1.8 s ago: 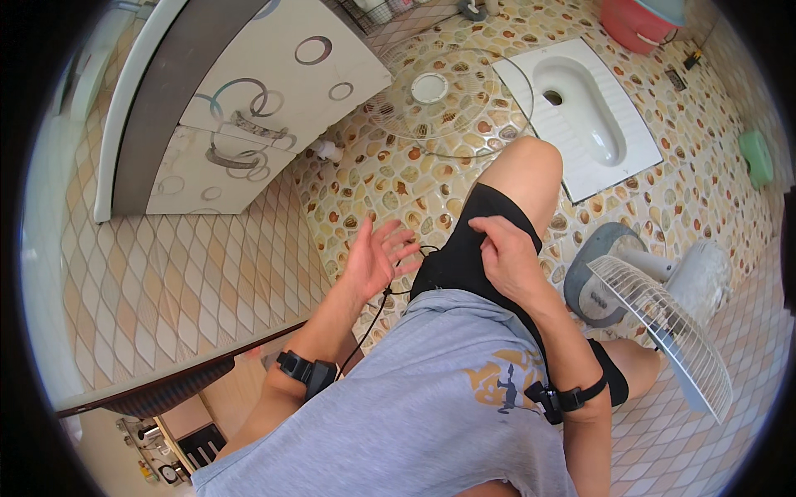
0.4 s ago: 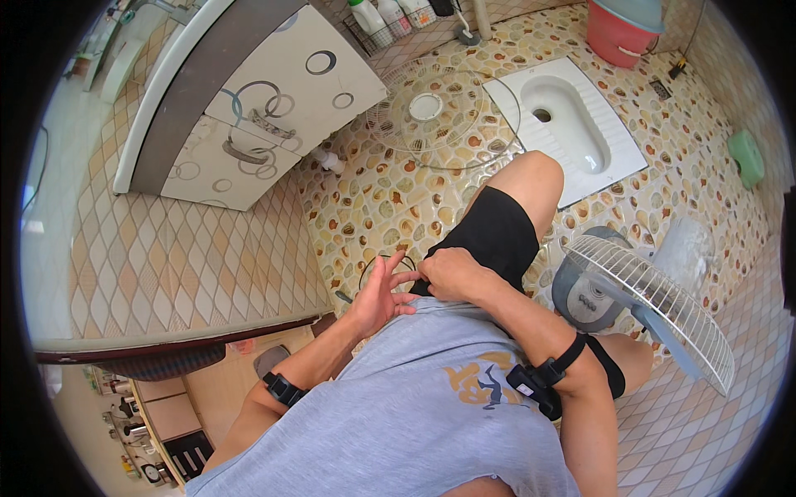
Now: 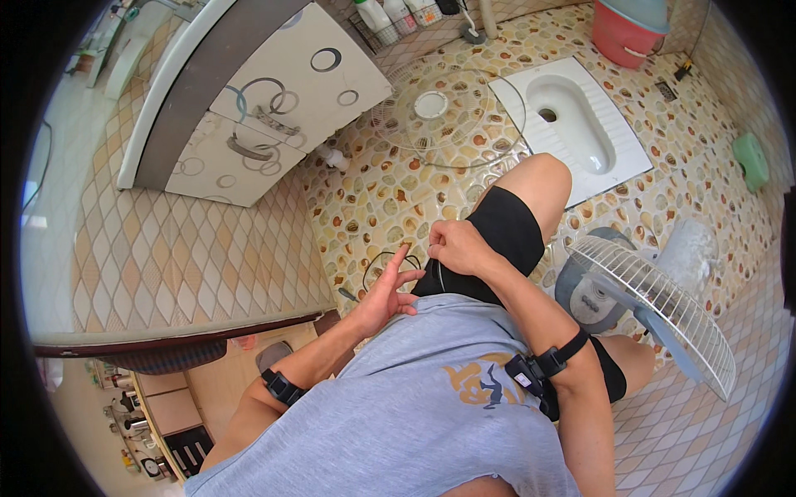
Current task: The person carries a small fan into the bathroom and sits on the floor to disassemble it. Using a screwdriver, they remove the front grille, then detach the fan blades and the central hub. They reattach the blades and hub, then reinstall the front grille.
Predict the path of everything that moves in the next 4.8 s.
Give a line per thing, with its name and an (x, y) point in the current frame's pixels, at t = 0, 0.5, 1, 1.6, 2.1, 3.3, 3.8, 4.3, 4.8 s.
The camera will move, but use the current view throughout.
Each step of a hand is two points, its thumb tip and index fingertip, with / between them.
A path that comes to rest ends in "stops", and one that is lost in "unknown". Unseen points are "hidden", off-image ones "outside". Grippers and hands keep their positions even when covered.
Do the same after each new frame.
dark-framed eyeglasses: hidden hidden hidden hidden hidden hidden (417, 260) (410, 223) (457, 190)
left hand: (388, 260)/(403, 251) (410, 249)/(425, 248) (419, 262)/(447, 271) (420, 271)/(435, 272) (438, 258)/(432, 263) (445, 271)/(443, 251) (412, 268)/(404, 253) (384, 230)/(388, 215) (386, 167)/(388, 153)
right hand: (433, 250)/(436, 248) (434, 250)/(438, 251) (433, 248)/(437, 248) (461, 221)/(458, 216) (463, 230)/(460, 229) (460, 226)/(454, 221) (462, 227)/(456, 219) (440, 241)/(437, 235) (485, 222)/(488, 212)

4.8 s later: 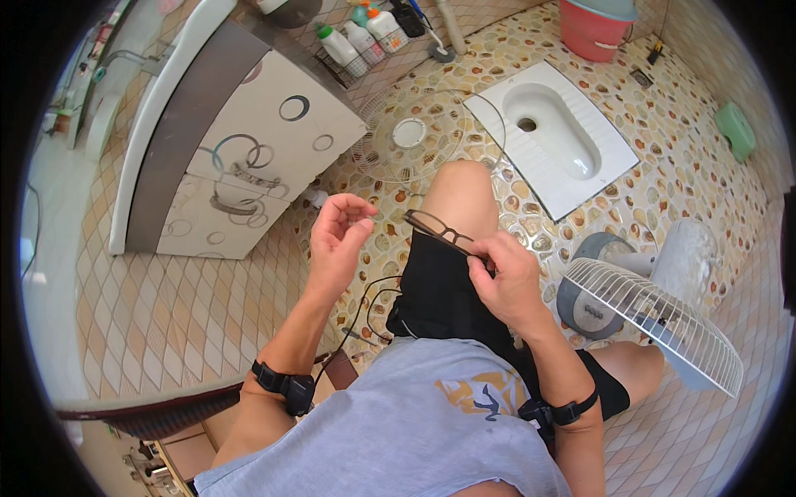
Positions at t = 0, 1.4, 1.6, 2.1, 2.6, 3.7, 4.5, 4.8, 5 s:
dark-framed eyeglasses: (442, 232) (559, 349) (582, 390) (608, 389) (618, 386) hidden hidden hidden hidden
left hand: (368, 219)/(367, 204) (504, 309)/(530, 306) (522, 360)/(555, 351) (558, 341)/(586, 323) (564, 334)/(595, 277) (602, 420)/(672, 299) (572, 365)/(576, 366) (573, 350)/(575, 352) (570, 338)/(570, 341)
right hand: (475, 260)/(476, 251) (598, 380)/(609, 373) (625, 414)/(642, 409) (639, 441)/(655, 436) (640, 443)/(654, 439) unknown

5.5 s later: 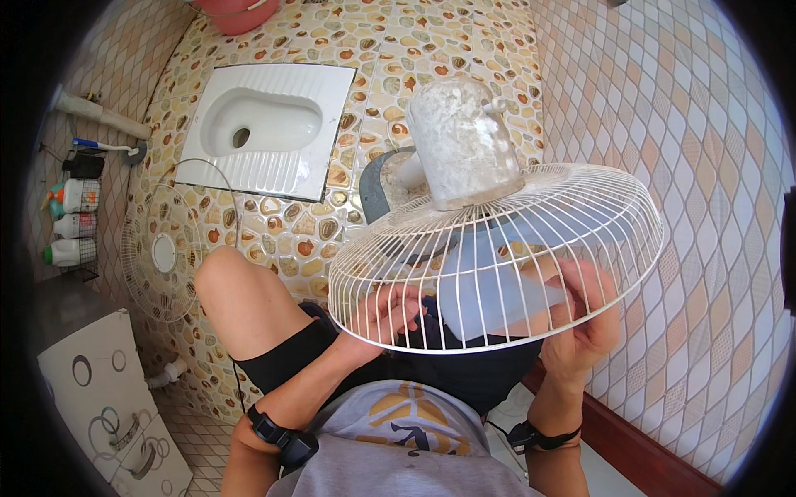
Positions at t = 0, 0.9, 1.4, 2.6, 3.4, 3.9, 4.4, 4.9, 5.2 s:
translucent blue fan blades: (495, 261) (490, 253) (491, 258) (486, 249) (487, 250) (484, 249) (482, 252) (483, 249) (486, 246)
left hand: (414, 305)/(421, 299) (407, 288)/(405, 253) (444, 275)/(446, 251) (440, 241)/(458, 249) (411, 236)/(445, 240) (407, 245)/(435, 248) (386, 273)/(390, 263) (426, 261)/(432, 233) (443, 244)/(448, 220)
right hand: (556, 289)/(567, 266) (599, 286)/(628, 261) (498, 346)/(497, 341) (472, 255)/(500, 227) (466, 261)/(469, 254) (465, 256)/(462, 250) (466, 250)/(480, 232) (479, 247)/(492, 222) (478, 245)/(489, 221)

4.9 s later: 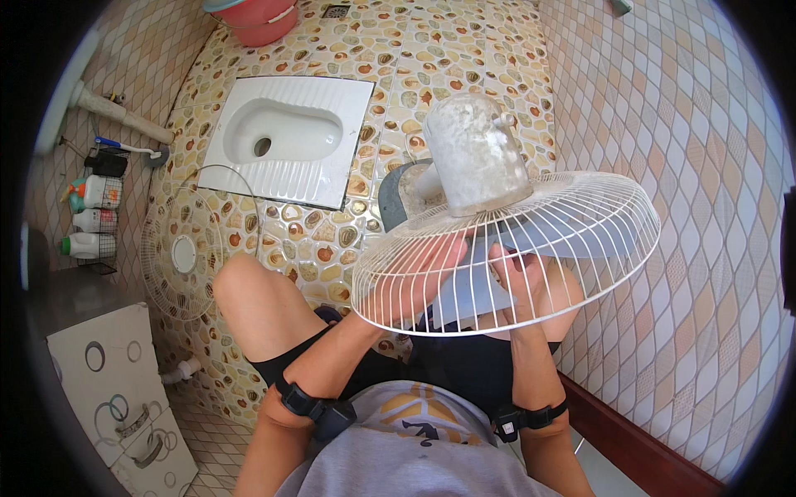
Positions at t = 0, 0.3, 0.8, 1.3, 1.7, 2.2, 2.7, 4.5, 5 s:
left hand: (442, 263)/(448, 238) (457, 248)/(462, 226) (462, 239)/(469, 221) (474, 237)/(485, 226) unknown
right hand: (491, 251)/(504, 228) (490, 249)/(502, 227) (479, 257)/(495, 230) (501, 248)/(513, 229) (494, 249)/(507, 232) (491, 251)/(505, 230) (485, 255)/(494, 233) (492, 252)/(506, 229) (482, 255)/(491, 245)

